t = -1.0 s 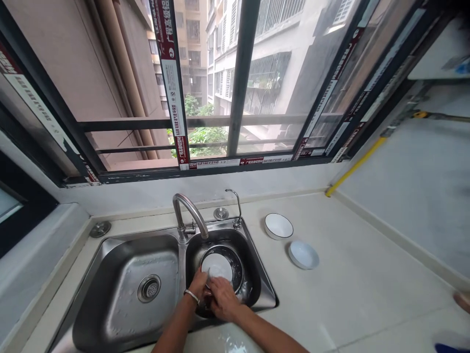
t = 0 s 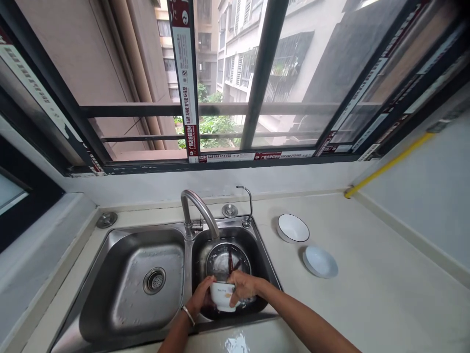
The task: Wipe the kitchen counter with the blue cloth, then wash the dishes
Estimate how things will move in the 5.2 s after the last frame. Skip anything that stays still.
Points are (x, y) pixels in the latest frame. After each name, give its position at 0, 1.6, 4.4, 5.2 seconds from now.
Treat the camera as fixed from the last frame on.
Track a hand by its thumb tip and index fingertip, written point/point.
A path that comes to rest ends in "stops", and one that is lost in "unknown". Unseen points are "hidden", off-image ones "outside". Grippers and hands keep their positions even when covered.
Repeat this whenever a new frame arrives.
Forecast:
small white bowl: (223, 295) (216, 269) (221, 271) (272, 226)
gray dishcloth: hidden (235, 265) (232, 291) (280, 255)
left hand: (216, 278)/(218, 281) (209, 266)/(210, 261) (217, 308)/(222, 307) (219, 308)/(221, 301)
right hand: (230, 308)/(231, 300) (231, 254)/(227, 256) (231, 274)/(230, 267) (284, 235)/(282, 233)

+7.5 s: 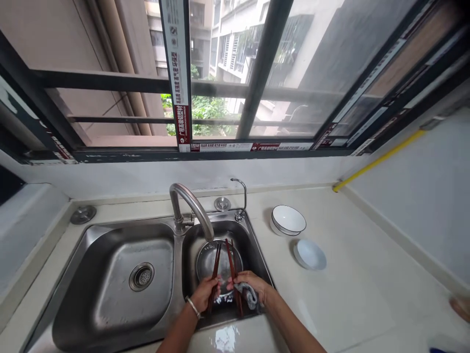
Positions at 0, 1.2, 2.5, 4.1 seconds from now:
gray dishcloth: (249, 294) (252, 329) (237, 333) (236, 280)
bunch of red-brown chopsticks: (225, 275) (224, 293) (217, 298) (198, 289)
left hand: (222, 274)/(222, 278) (219, 290)/(221, 287) (223, 299)/(223, 291) (204, 283)/(205, 286)
right hand: (235, 281)/(236, 283) (234, 297)/(232, 300) (221, 302)/(218, 304) (229, 259)/(227, 257)

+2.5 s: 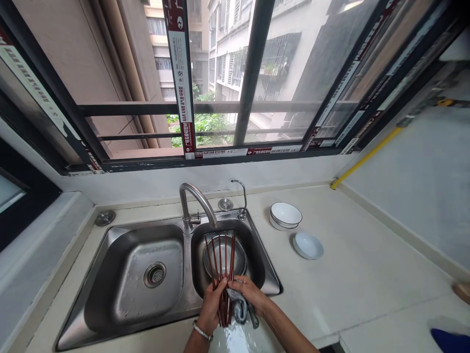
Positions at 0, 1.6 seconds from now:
gray dishcloth: (242, 307) (242, 272)
bunch of red-brown chopsticks: (222, 277) (207, 274)
left hand: (229, 280)/(229, 277) (212, 271)/(214, 276)
right hand: (226, 281)/(225, 286) (234, 252)/(233, 252)

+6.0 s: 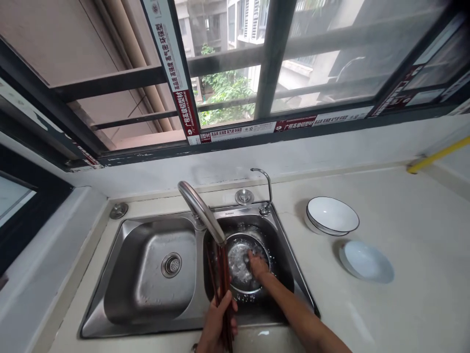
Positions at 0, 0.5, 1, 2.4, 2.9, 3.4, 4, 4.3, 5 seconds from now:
gray dishcloth: (248, 263) (241, 274) (246, 272) (239, 279) (276, 303) (372, 309) (433, 309) (399, 298) outside
bunch of red-brown chopsticks: (222, 289) (228, 276) (240, 282) (236, 286) (259, 299) (338, 304) (373, 296) (373, 296) (386, 290)
left hand: (231, 291)/(231, 295) (238, 279)/(235, 284) (251, 291)/(249, 287) (236, 315)/(235, 295) unknown
right hand: (243, 265)/(244, 255) (237, 261)/(235, 266) (232, 263)/(232, 258) (234, 251)/(239, 258) (287, 314)/(265, 285) (380, 321)/(361, 310) (402, 269)/(399, 275) (378, 261)/(376, 266) outside

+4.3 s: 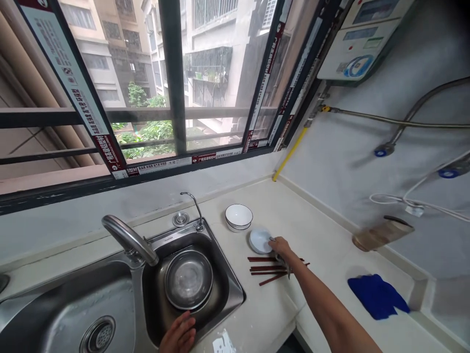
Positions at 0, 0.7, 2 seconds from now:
gray dishcloth: (283, 263) outside outside
bunch of red-brown chopsticks: (273, 269) (277, 260) (289, 260)
left hand: (187, 322)/(187, 315) (267, 278)/(271, 269) (279, 263)/(273, 263)
right hand: (271, 243)/(271, 247) (330, 332)/(328, 350) outside

